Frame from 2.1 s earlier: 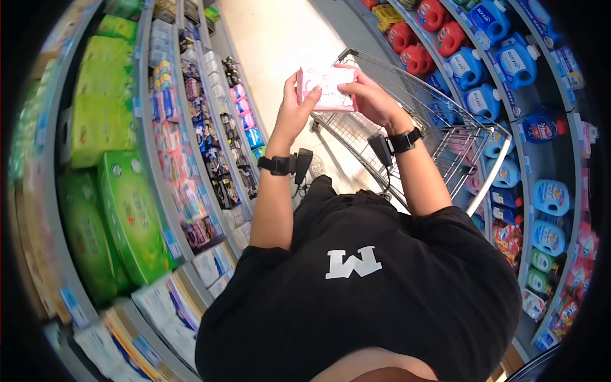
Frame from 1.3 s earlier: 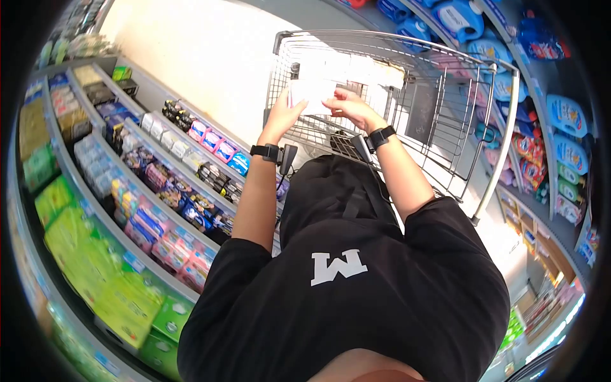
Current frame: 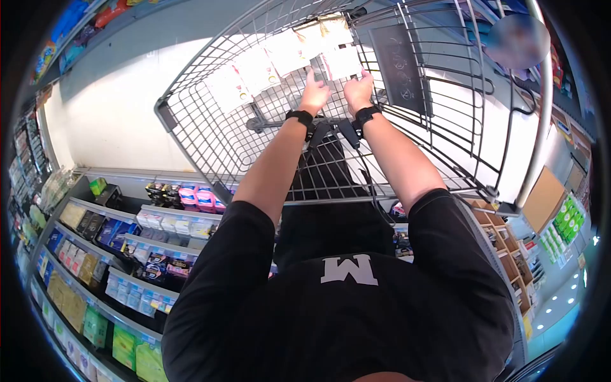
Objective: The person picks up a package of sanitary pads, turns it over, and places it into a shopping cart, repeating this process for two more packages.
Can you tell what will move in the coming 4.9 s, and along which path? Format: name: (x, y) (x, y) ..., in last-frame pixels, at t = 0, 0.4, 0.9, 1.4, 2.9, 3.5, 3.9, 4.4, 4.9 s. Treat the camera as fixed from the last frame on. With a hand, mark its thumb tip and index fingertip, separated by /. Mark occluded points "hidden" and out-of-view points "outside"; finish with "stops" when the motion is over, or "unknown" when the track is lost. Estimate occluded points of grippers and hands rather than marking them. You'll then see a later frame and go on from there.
pink sanitary pad package with cartoon: hidden hidden hidden hidden outside outside outside (463, 380) (467, 366)
left hand: (326, 87)/(310, 71) (227, 142)/(209, 130) (285, 239)/(278, 233) (381, 251)/(381, 246) (469, 365)/(468, 366) outside/(450, 381) outside (469, 379)/(466, 377) (473, 365)/(466, 366)
right hand: (351, 81)/(362, 73) (335, 147)/(341, 138) (373, 179)/(343, 167) (375, 175)/(349, 168) outside outside outside outside (466, 370)/(452, 377)

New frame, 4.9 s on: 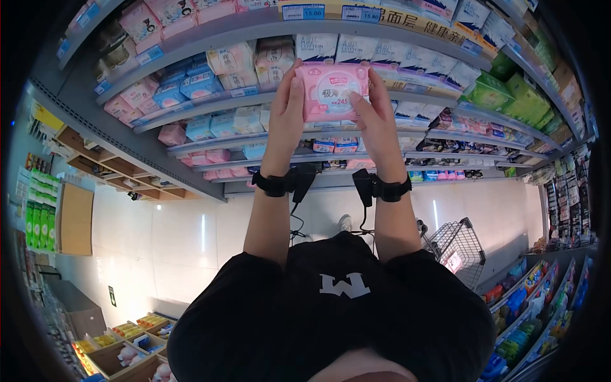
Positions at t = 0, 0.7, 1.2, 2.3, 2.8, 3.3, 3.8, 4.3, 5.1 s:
pink sanitary pad package with cartoon: (332, 92) (345, 100) (348, 110) (347, 117) (346, 117) (355, 119) (356, 120) (390, 113) (494, 116)
left hand: (299, 79)/(294, 62) (303, 85)/(317, 91) (304, 91)/(317, 99) (311, 101)/(322, 89) (310, 99)/(326, 81) (363, 153)/(341, 85) (365, 151)/(346, 91) (380, 99)/(373, 95) (489, 132)/(485, 113)
right hand: (354, 96)/(367, 68) (386, 92)/(379, 88) (388, 98)/(380, 101) (386, 108)/(385, 82) (378, 101)/(360, 95) (391, 101)/(367, 101) (391, 104)/(369, 101) (408, 117)/(411, 102) (495, 134)/(493, 127)

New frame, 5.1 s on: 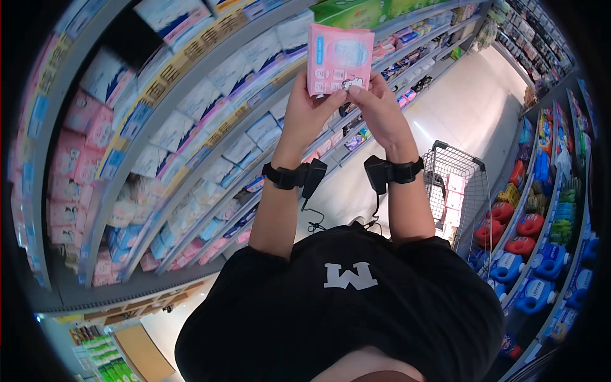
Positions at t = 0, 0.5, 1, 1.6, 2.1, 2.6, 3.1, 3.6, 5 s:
pink sanitary pad package with cartoon: (340, 60) (380, 67) (396, 64) (401, 65) (438, 82) (498, 111) (495, 101) (488, 151) (449, 219)
left hand: (342, 92)/(326, 69) (358, 54)/(364, 50) (367, 41)/(384, 47) (392, 71)/(391, 43) (428, 100)/(428, 61) (471, 126)/(483, 95) (487, 107)/(499, 87) (488, 148)/(488, 149) (442, 204)/(438, 204)
right hand: (352, 87)/(354, 70) (402, 72)/(399, 53) (412, 67)/(414, 56) (412, 77)/(425, 58) (443, 107)/(460, 76) (481, 123)/(509, 105) (493, 117)/(505, 102) (490, 158)/(484, 160) (440, 222)/(439, 228)

